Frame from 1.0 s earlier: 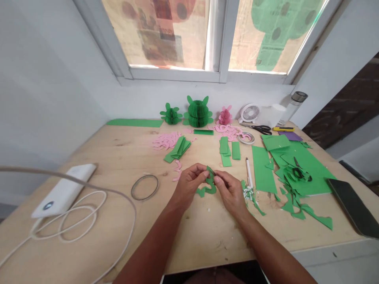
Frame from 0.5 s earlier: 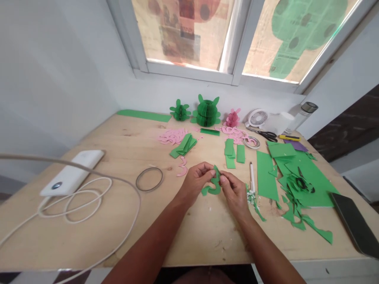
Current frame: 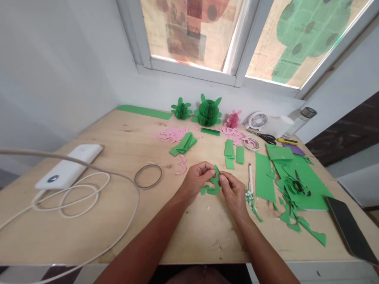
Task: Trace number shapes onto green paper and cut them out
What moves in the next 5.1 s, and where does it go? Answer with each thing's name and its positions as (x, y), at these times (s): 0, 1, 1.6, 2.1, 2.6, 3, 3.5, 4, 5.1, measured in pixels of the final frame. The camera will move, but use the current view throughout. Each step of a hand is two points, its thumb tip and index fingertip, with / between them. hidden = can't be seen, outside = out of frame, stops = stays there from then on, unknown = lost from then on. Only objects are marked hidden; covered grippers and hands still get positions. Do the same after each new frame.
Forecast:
green paper number 3 cutout: (214, 181) (215, 180) (215, 181) (216, 182) (201, 183) (202, 183) (170, 191) stops
green paper number 3 cutout: (213, 188) (213, 187) (214, 188) (214, 189) (207, 190) (208, 190) (180, 189) stops
blue-handled thread snips: hidden hidden hidden hidden hidden (251, 189) (283, 221) (302, 235) (261, 227)
pile of green and white paper scraps: (250, 200) (250, 200) (250, 200) (250, 200) (250, 200) (250, 200) (266, 218) (267, 216) (251, 204)
left hand: (219, 172)/(215, 174) (219, 172)/(216, 174) (220, 172)/(217, 176) (220, 173)/(216, 176) (207, 171)/(205, 173) (202, 185)/(205, 178) (250, 230)/(246, 204) (252, 217)/(255, 200) (215, 169)/(216, 163)
right hand: (220, 177)/(215, 175) (220, 177)/(214, 174) (220, 177)/(214, 174) (220, 177)/(215, 176) (232, 168)/(226, 170) (247, 192)/(241, 188) (274, 219)/(269, 213) (292, 228)/(286, 223) (253, 220)/(245, 219)

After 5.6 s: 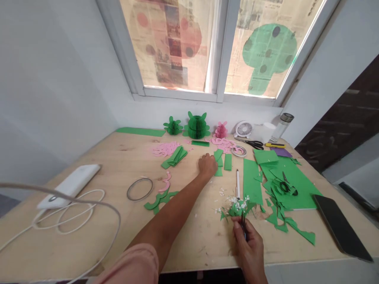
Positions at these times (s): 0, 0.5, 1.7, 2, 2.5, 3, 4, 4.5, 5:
folded green paper strip: (211, 158) (205, 160) (200, 163) stops
blue-handled thread snips: (244, 226) (246, 226) (248, 220) (249, 221) (206, 252) (223, 222) (275, 220) (271, 221) (276, 203)
right hand: (235, 223)/(230, 221) (235, 222)/(234, 219) (236, 223)/(236, 214) (239, 222)/(239, 216) (194, 244)/(192, 231) (211, 220)/(205, 212) (260, 214)/(258, 212) (258, 216)/(256, 213) (265, 200)/(260, 199)

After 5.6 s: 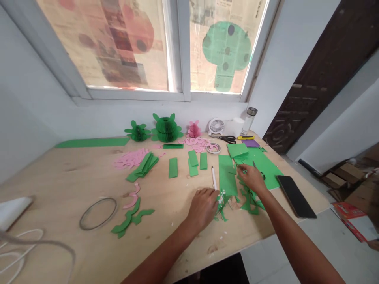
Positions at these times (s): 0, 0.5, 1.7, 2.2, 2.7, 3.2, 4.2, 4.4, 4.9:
folded green paper strip: (173, 167) (173, 165) (172, 201) (161, 224) (160, 218) (159, 224) stops
blue-handled thread snips: (255, 167) (201, 156) (179, 201) (169, 212) (172, 201) (171, 231) (224, 216) (231, 217) (233, 220)
pile of green and white paper scraps: (221, 202) (212, 206) (212, 206) (212, 206) (212, 206) (212, 206) (212, 206) (215, 204) (212, 208)
left hand: (214, 201)/(219, 196) (178, 179)/(179, 175) (160, 221)/(164, 222) (156, 240)/(153, 226) (164, 250)/(171, 234) (158, 255)/(166, 232) (204, 203)/(196, 190) (211, 215)/(205, 198) (196, 237)/(190, 217)
right hand: (238, 171)/(236, 169) (203, 161)/(201, 161) (174, 194)/(184, 197) (161, 212)/(175, 214) (171, 202)/(173, 199) (170, 233)/(166, 226) (222, 211)/(219, 207) (227, 211)/(223, 206) (230, 213)/(225, 208)

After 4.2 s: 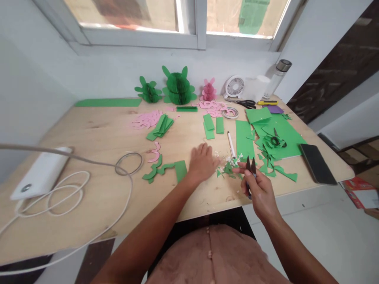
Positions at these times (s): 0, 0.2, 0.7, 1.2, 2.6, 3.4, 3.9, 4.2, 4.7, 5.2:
green paper number 3 cutout: (153, 169) (153, 169) (153, 169) (153, 169) (153, 169) (153, 169) (153, 169) (154, 166) (163, 168) (190, 176)
blue-handled thread snips: (250, 173) (257, 175) (259, 177) (255, 175) (238, 174) stops
white pen: (231, 144) (231, 144) (231, 144) (231, 144) (229, 142) (208, 171) (189, 186) (189, 188) (194, 185) (198, 182)
pile of green and white paper scraps: (232, 164) (235, 164) (232, 167) (233, 166) (222, 169) stops
left hand: (221, 163)/(213, 152) (229, 173)/(222, 159) (215, 189)/(208, 173) (225, 176)/(218, 162) (188, 191)/(191, 179) (186, 191)/(191, 185) (143, 182)/(149, 175) (143, 181)/(149, 178) (150, 181)/(155, 173) (179, 191)/(186, 184)
right hand: (245, 170)/(239, 167) (250, 170)/(243, 167) (252, 173)/(244, 168) (250, 171)/(243, 168) (231, 146)/(233, 143) (205, 175)/(208, 167) (192, 190)/(184, 184) (192, 191)/(182, 185) (193, 190)/(184, 183) (196, 186)/(189, 178)

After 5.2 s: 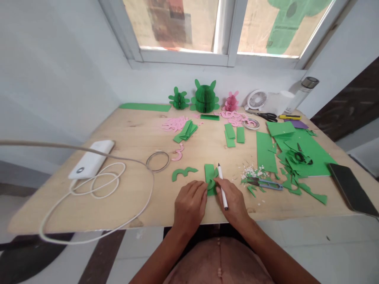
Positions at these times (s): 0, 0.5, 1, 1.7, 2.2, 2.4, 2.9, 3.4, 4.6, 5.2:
green paper number 3 cutout: (212, 180) (213, 179) (213, 181) (214, 179) (214, 179) (214, 179) (214, 179) (215, 183) (219, 185) (220, 182)
folded green paper strip: (209, 175) (209, 175) (209, 175) (211, 178) (211, 179) (211, 178) (211, 177) (210, 173) (206, 191) (207, 188)
white pen: (222, 185) (224, 182) (223, 188) (223, 189) (222, 191) (221, 192) (221, 191) (222, 191) (225, 192) (226, 191)
left hand: (203, 192)/(209, 186) (204, 192)/(212, 187) (203, 191)/(211, 186) (206, 169)/(206, 165) (205, 168)/(206, 166) (205, 168)/(207, 167) (207, 167)/(208, 166) (207, 160)/(211, 155) (204, 208)/(209, 199) (205, 205)/(210, 197)
right hand: (219, 190)/(212, 181) (216, 185)/(214, 177) (216, 193)/(213, 184) (218, 194)/(214, 188) (218, 195)/(212, 188) (219, 195)/(213, 188) (218, 195)/(212, 188) (219, 195)/(213, 188) (222, 193)/(217, 190) (226, 188)/(218, 188)

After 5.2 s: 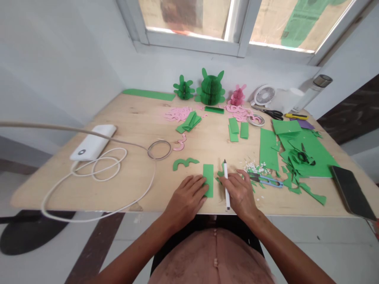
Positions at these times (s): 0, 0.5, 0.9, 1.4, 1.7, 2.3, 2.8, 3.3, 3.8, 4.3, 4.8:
green paper number 3 cutout: (220, 175) (213, 177) (212, 177) (211, 177) (212, 177) (219, 176) (220, 176) (222, 173) (217, 181) (213, 181) (207, 192)
folded green paper strip: (208, 180) (210, 180) (209, 178) (208, 179) (210, 179) (211, 181) (210, 188) (210, 189) (206, 194) (211, 185) (209, 188)
white pen: (227, 185) (222, 189) (221, 186) (221, 187) (220, 189) (229, 188) (226, 190) (230, 184) (222, 196) (220, 193) (215, 199)
left hand: (205, 196)/(210, 189) (206, 195)/(210, 189) (203, 192)/(208, 178) (203, 193)/(208, 179) (204, 193)/(209, 179) (206, 194)/(213, 185) (204, 199)/(210, 189) (205, 195)/(203, 189) (196, 212)/(204, 199) (211, 210)/(214, 193) (199, 214)/(205, 200)
right hand: (226, 182)/(218, 181) (221, 189)/(211, 186) (218, 190)/(211, 185) (218, 191)/(211, 188) (217, 192)/(210, 188) (226, 192)/(218, 184) (223, 190)/(217, 187) (228, 182)/(219, 180) (221, 194)/(211, 192) (218, 192)/(211, 189) (212, 199)/(205, 195)

